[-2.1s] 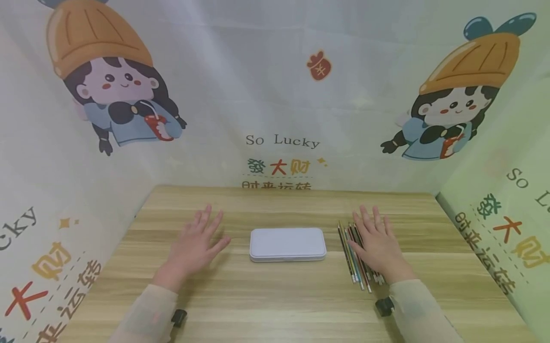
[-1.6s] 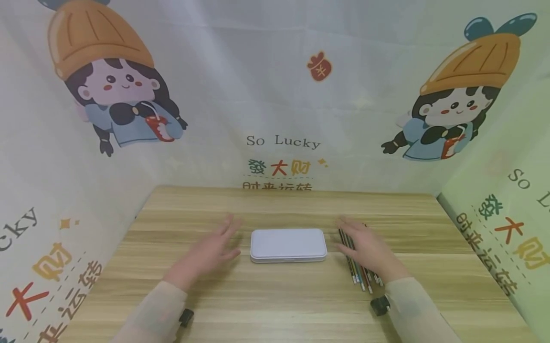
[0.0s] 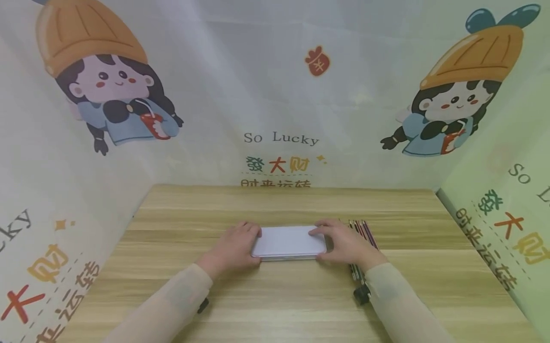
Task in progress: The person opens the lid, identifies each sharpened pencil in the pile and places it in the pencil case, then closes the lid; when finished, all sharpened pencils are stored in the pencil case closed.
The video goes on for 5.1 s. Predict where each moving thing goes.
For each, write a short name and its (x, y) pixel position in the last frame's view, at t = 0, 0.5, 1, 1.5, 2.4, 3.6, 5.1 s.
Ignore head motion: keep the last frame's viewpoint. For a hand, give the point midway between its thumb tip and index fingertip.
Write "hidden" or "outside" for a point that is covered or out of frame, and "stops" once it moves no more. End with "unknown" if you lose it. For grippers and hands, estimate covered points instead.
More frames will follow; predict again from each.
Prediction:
white hinged pencil case: (289, 243) (288, 242) (288, 243) (288, 243) (288, 242) (287, 242) (287, 231)
right hand: (304, 240) (305, 240) (305, 241) (304, 240) (306, 238) (309, 223) (307, 205)

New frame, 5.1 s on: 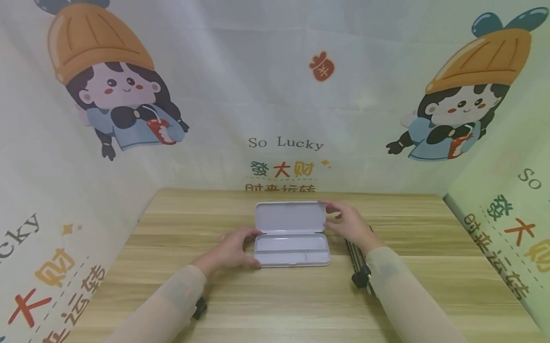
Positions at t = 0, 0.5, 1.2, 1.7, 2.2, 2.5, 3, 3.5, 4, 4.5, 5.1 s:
right hand: (312, 209) (311, 210) (326, 212) (346, 224) (361, 236) (363, 241) (363, 244) (362, 244) (363, 244) (364, 243) (357, 239)

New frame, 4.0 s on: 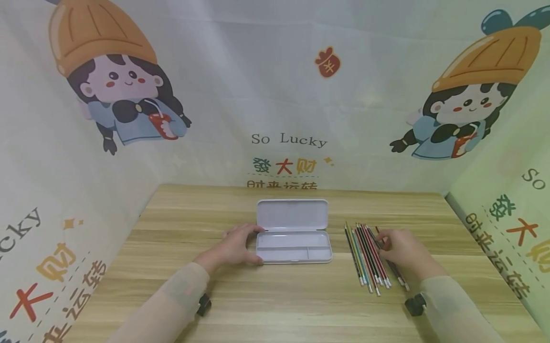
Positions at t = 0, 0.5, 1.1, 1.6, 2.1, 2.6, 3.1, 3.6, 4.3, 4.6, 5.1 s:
blue striped pencil: (385, 254) (384, 252) (380, 249) (357, 245) (334, 240) (309, 238) (294, 241) stops
right hand: (364, 243) (366, 241) (359, 237) (340, 239) (321, 235) (300, 234) (284, 236) (285, 237) (304, 234) (314, 235) (333, 237)

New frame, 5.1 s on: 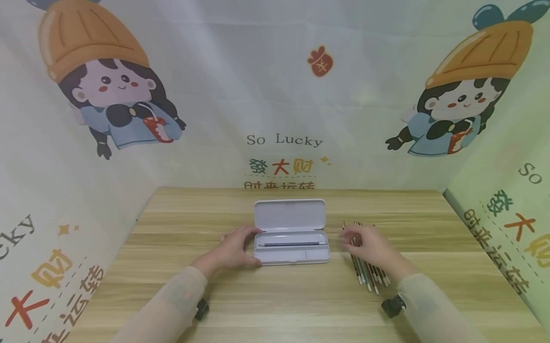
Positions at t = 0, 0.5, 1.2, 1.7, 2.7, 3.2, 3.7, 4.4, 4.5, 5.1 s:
red striped pencil: hidden (377, 255) (378, 254) (380, 254) (381, 253) (364, 248) (346, 246) (322, 240) (316, 239) (300, 238)
right hand: (331, 236) (350, 239) (358, 240) (358, 242) (359, 240) (346, 239) (332, 241) (309, 235) (306, 235) (292, 235)

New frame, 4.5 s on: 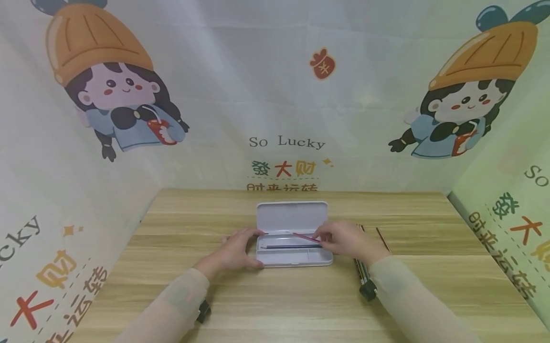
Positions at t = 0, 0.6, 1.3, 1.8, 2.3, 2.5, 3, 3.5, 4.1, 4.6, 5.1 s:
red striped pencil: (319, 241) (302, 240) (296, 243) stops
right hand: (308, 237) (294, 237) (286, 237) (285, 238) (299, 237) (308, 237) (335, 241) (349, 245) stops

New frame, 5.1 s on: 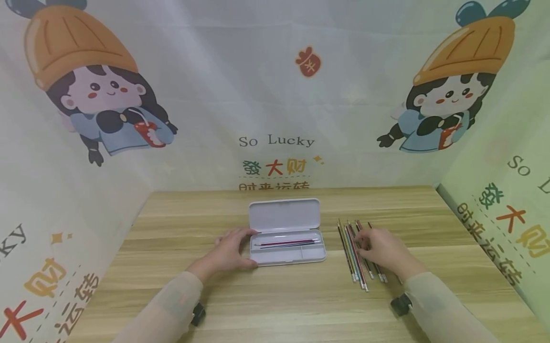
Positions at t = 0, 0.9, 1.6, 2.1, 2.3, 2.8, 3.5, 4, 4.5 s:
dark striped pencil: (365, 252) (365, 250) (345, 246) (321, 240) (311, 240) (293, 239) (288, 244) stops
right hand: (344, 241) (346, 241) (332, 240) (313, 237) (304, 236) (288, 234) (280, 237) (283, 235) (303, 234)

